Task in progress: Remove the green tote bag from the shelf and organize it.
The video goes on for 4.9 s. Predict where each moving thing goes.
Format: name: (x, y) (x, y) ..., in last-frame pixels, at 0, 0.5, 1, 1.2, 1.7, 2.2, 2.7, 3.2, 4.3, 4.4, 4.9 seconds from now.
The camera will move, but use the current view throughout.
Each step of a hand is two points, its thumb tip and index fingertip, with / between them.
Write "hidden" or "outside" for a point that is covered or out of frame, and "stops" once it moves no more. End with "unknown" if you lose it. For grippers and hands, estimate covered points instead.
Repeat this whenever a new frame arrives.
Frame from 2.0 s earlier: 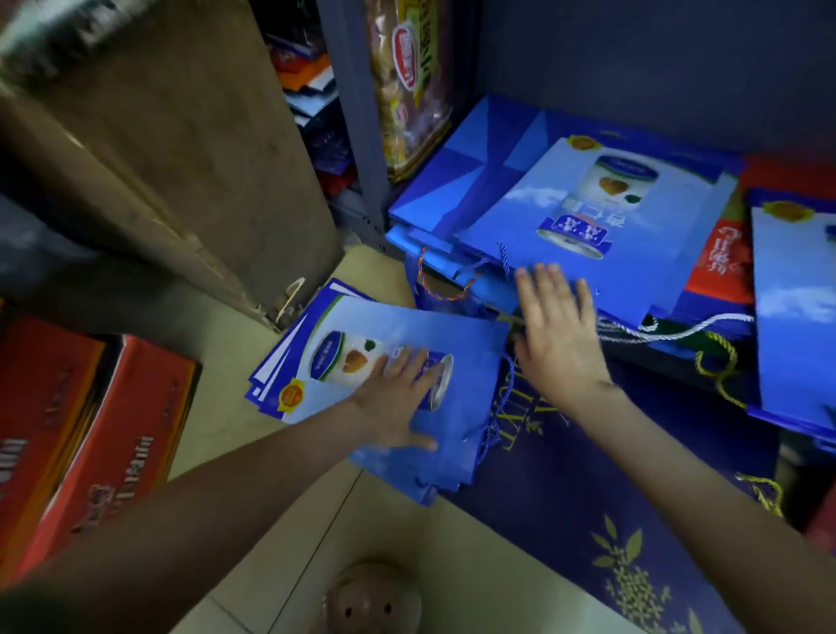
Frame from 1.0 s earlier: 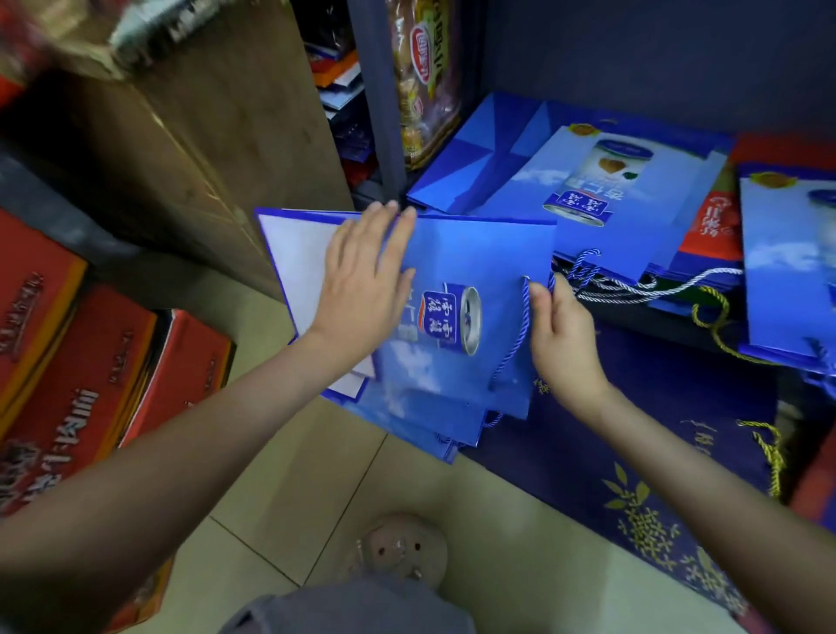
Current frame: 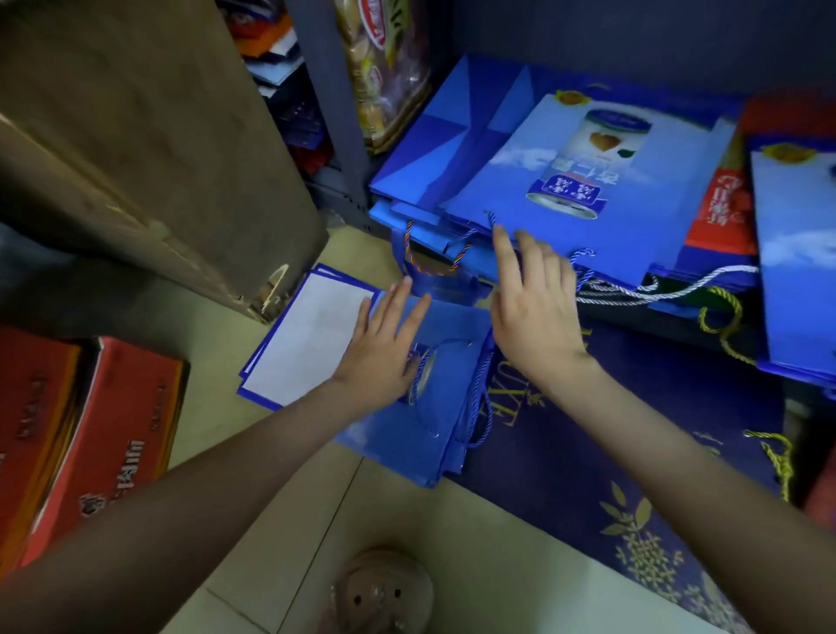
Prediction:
light blue almond drink paper bag: (585, 177) (588, 162) (478, 279) (403, 371) (371, 383) (371, 361) (371, 361) (371, 361) hidden hidden hidden
light blue almond drink paper bag: (695, 190) (695, 190) (695, 190) (695, 190) (695, 190) (620, 188) (613, 167) (401, 396) (418, 370) (418, 370) hidden
light blue almond drink paper bag: (799, 255) (799, 255) (799, 255) (799, 255) (799, 255) (799, 255) (799, 255) (799, 255) outside outside (414, 385)
left hand: (411, 362)/(419, 296) (474, 317)/(468, 233) (440, 346)/(499, 303) (384, 400)/(435, 369) (406, 426)/(428, 363) (489, 320)/(510, 247) (528, 304)/(569, 234) (372, 425)/(440, 395) (653, 376)/(731, 317) (663, 382)/(762, 331) (427, 482)/(517, 448)
right hand: (513, 295)/(510, 229) (636, 233)/(637, 189) (565, 350)/(556, 317) (509, 384)/(497, 371) (523, 366)/(521, 350) (587, 304)/(620, 246) (694, 245)/(686, 207) (480, 414)/(477, 400) outside outside (543, 370)/(522, 349)

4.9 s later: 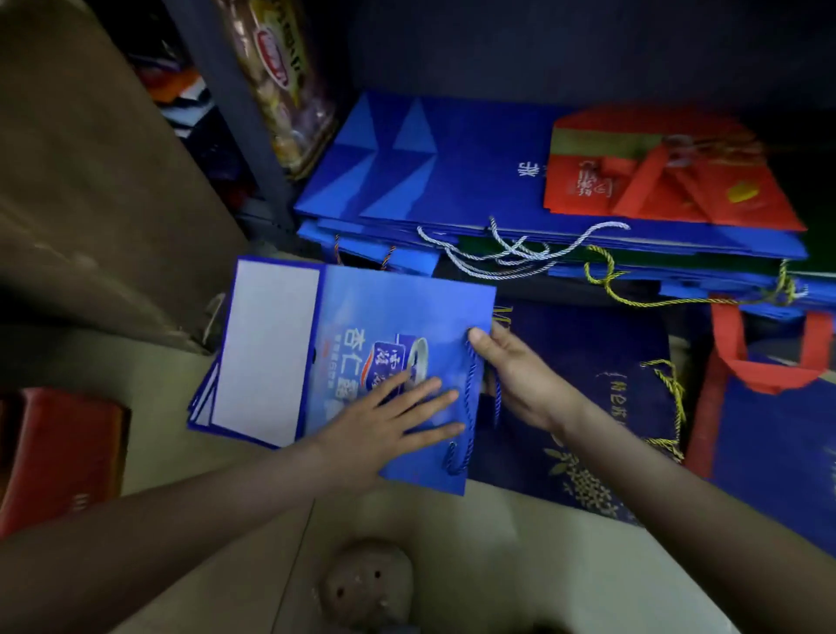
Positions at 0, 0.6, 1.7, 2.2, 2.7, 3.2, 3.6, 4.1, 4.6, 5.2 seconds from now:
light blue almond drink paper bag: (355, 366) (337, 373) (340, 339) stops
red tote bag: (660, 170) (660, 170) (668, 168) (703, 277) (736, 360) (747, 581) outside outside outside outside
royal blue paper bag with white handles: (516, 167) (516, 167) (516, 167) (516, 167) (516, 167) (516, 167) (516, 167) (516, 167) (516, 167) (570, 193)
left hand: (387, 465)/(457, 408) (414, 426)/(413, 385) (548, 264)/(559, 193) (592, 277)/(608, 279) (727, 462)/(721, 455) (696, 570)/(755, 542) (701, 587)/(779, 549) (704, 624)/(757, 620) (600, 269)/(611, 196) (532, 279)/(549, 254)
right hand: (464, 334)/(446, 322) (429, 363)/(455, 322) (643, 244)/(640, 225) (791, 391)/(750, 391) (803, 540)/(830, 441) outside (784, 613)/outside outside (735, 355)/(780, 311) (661, 319)/(703, 244)

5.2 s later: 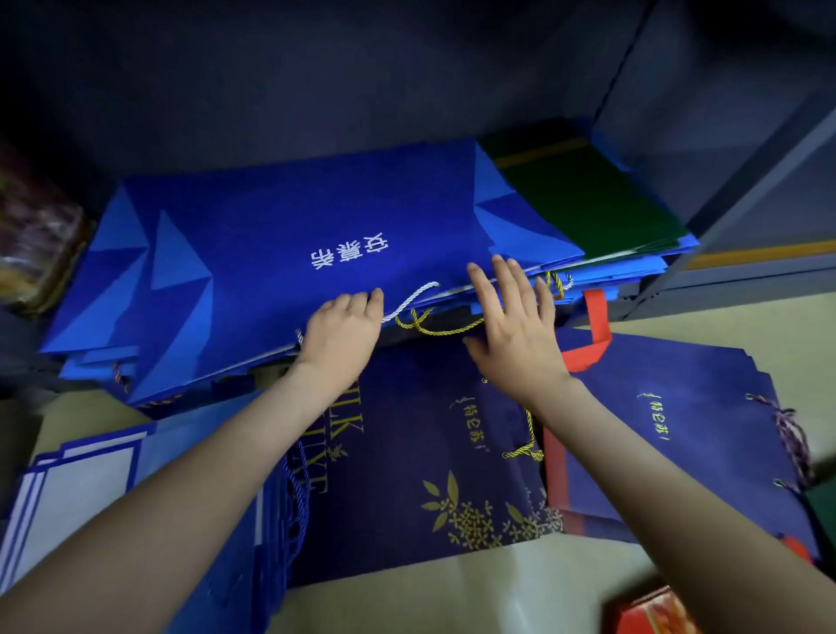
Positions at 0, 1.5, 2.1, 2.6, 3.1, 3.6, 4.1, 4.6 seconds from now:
royal blue paper bag with white handles: (346, 255) (632, 382) (752, 446) outside outside outside outside outside
left hand: (351, 342)/(361, 311) (589, 494)/(629, 426) (591, 505)/(578, 467) (669, 553)/(654, 553) (745, 556)/(796, 535) (733, 545)/(807, 541) (750, 513)/(802, 501) outside
right hand: (476, 344)/(480, 269) (742, 521)/(698, 431) (654, 534)/(622, 460) outside/(830, 559) outside outside outside/(806, 568) outside

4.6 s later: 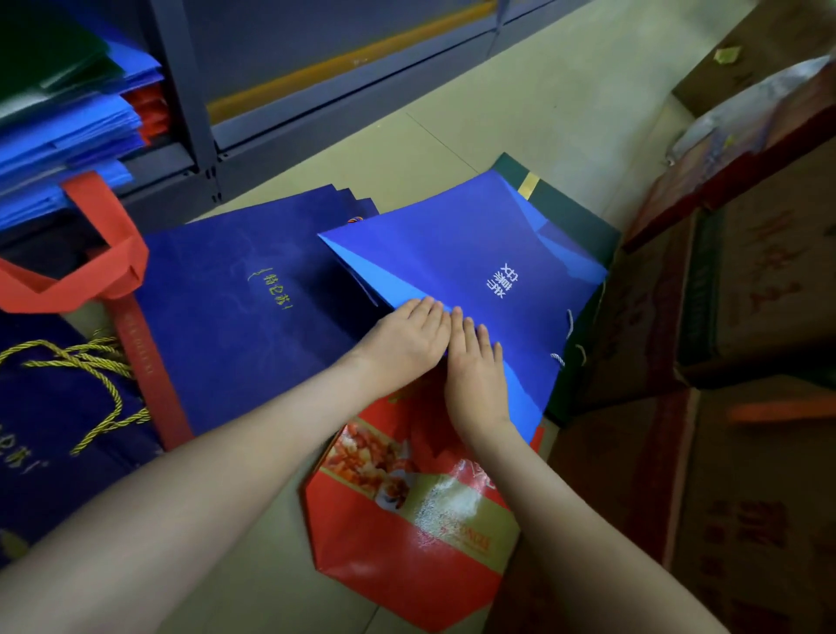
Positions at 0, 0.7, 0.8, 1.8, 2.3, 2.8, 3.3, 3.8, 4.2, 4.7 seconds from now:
royal blue paper bag with white handles: (483, 277) (614, 203) (600, 205) (541, 266) (538, 265) (526, 291) (533, 345) stops
left hand: (433, 328)/(435, 317) (510, 239)/(509, 234) (509, 267)/(517, 246) (430, 315)/(463, 274) (460, 306)/(481, 276) (467, 347)/(461, 342) (337, 362)/(356, 318) outside outside outside
right hand: (461, 350)/(463, 312) (570, 299)/(562, 248) (559, 332)/(543, 283) (505, 363)/(522, 319) (507, 363)/(503, 347) (512, 382)/(512, 342) (400, 359)/(420, 292) outside outside outside

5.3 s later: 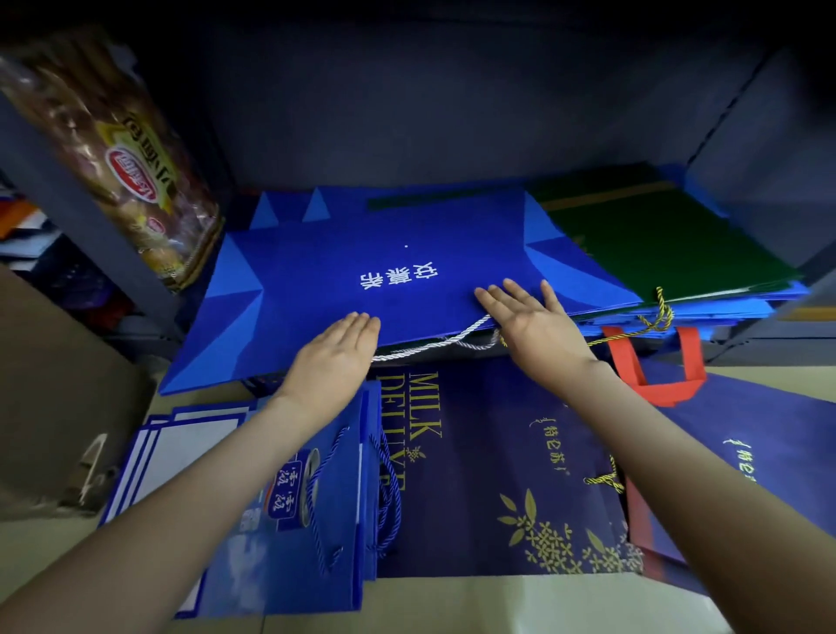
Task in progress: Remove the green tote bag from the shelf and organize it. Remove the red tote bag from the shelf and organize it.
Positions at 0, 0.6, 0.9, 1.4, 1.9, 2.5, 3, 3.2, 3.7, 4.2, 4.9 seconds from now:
royal blue paper bag with white handles: (398, 281) (573, 364) outside outside outside outside outside outside outside stops
green tote bag with gold stripe: (640, 235) (640, 235) (640, 235) (640, 235) (640, 235) (640, 235) (640, 235) (640, 235) (640, 235) (546, 254) (616, 322)
left hand: (324, 374)/(355, 328) (498, 386)/(505, 364) (627, 540)/(703, 503) (686, 560)/(659, 518) (675, 537)/(690, 516) outside (768, 623)/(794, 601) (758, 610)/(765, 584) (669, 544)/(723, 519) (420, 331)/(431, 296) (462, 435)/(496, 395)
right hand: (507, 325)/(481, 277) (703, 413)/(646, 316) outside outside/(762, 541) outside outside outside outside outside (563, 373)/(558, 300) (663, 432)/(620, 342)

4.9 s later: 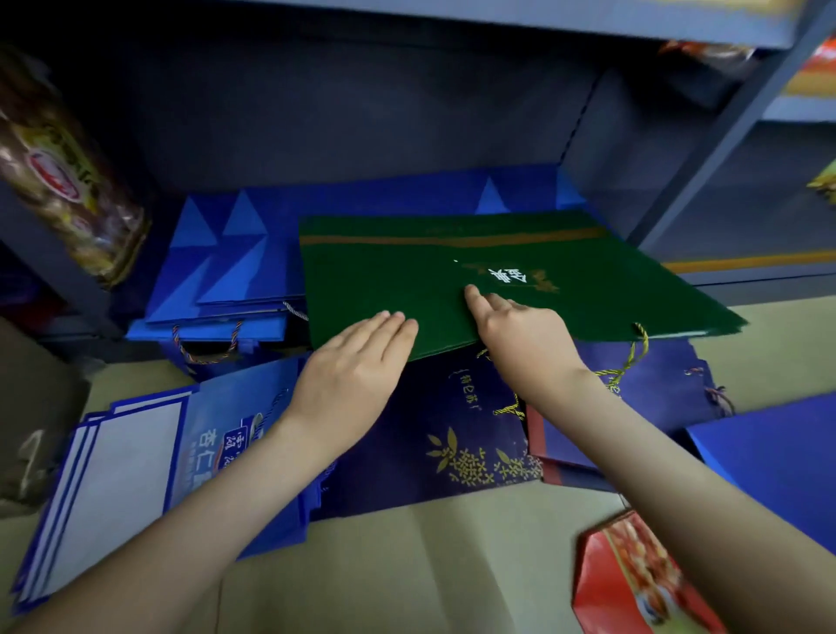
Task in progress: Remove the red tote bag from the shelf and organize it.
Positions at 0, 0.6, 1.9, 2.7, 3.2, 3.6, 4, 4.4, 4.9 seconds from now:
green tote bag with gold stripe: (496, 277) (468, 362) (539, 269) (735, 475) (799, 468) (835, 493) outside stops
left hand: (372, 362)/(394, 326) (414, 343)/(446, 324) (456, 298)/(510, 270) (643, 493)/(639, 496) (651, 469)/(677, 455) (716, 502)/(709, 489) (689, 496)/(709, 486) (542, 423)/(572, 395) (344, 302)/(358, 255)
right hand: (517, 342)/(484, 281) (589, 395)/(559, 357) (754, 322)/(669, 279) (766, 632)/(734, 552) (722, 583)/(724, 500) (737, 558)/(767, 500) (790, 595)/(814, 549) (699, 504)/(733, 457) (481, 337)/(473, 277)

